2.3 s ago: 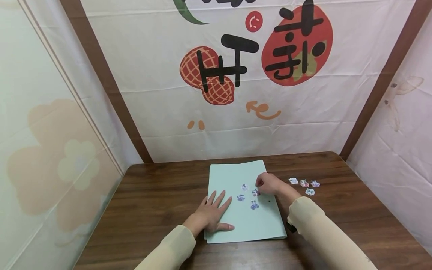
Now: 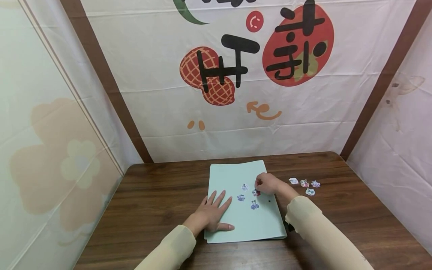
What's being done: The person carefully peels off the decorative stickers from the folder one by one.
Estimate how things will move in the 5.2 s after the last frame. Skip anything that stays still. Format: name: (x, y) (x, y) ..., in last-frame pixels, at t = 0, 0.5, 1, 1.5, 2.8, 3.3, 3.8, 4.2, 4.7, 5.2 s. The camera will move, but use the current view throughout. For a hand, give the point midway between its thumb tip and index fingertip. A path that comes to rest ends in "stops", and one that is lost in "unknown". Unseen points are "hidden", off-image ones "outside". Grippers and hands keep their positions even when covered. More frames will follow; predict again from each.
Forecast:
pink and purple cartoon sticker: (257, 193) (257, 193) (256, 193) (256, 193) (258, 192) (258, 193) (259, 194) (268, 193) (288, 188) (297, 192)
right hand: (247, 188) (248, 188) (248, 188) (249, 188) (251, 187) (251, 186) (252, 187) (262, 187) (280, 183) (290, 187)

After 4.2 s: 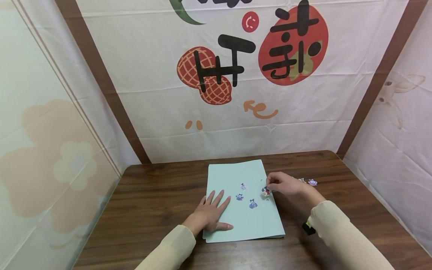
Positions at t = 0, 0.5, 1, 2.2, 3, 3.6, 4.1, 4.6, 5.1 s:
pink and purple cartoon sticker: (265, 192) (285, 187) (295, 191) (294, 190) (294, 190) (293, 191) (293, 191) hidden hidden
right hand: (259, 186) (277, 182) (288, 186) (287, 189) (287, 190) (285, 191) (284, 191) (281, 192) (264, 182)

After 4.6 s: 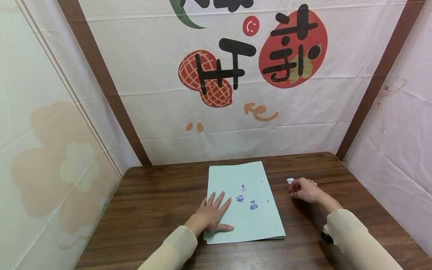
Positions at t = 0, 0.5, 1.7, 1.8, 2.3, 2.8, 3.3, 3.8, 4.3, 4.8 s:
right hand: (281, 193) (265, 183) (236, 187) stops

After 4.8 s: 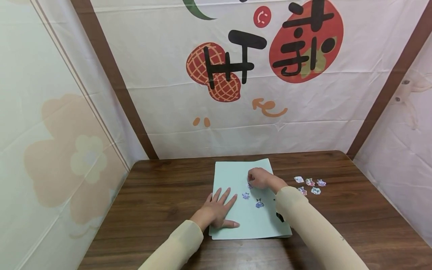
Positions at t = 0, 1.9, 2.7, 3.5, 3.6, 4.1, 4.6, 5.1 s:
right hand: (240, 181) (242, 181) (243, 181) (244, 181) (244, 181) (246, 181) (247, 180) (249, 180)

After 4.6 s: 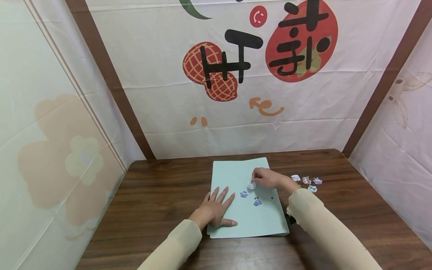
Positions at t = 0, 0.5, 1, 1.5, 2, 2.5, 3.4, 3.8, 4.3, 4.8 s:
white and lilac cartoon sticker: (251, 185) (253, 185) (263, 183) (278, 181) (287, 182) stops
right hand: (245, 179) (247, 179) (256, 177) (271, 176) (280, 179) (281, 180) stops

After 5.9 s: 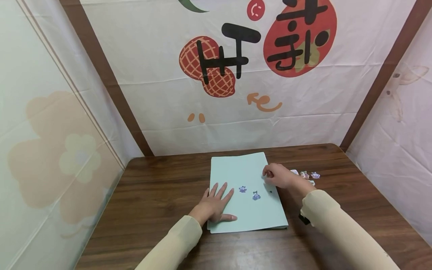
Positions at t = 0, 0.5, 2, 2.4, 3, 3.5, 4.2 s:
right hand: (255, 177) (242, 184) (234, 186) (234, 186) (234, 186) (234, 186) (237, 184)

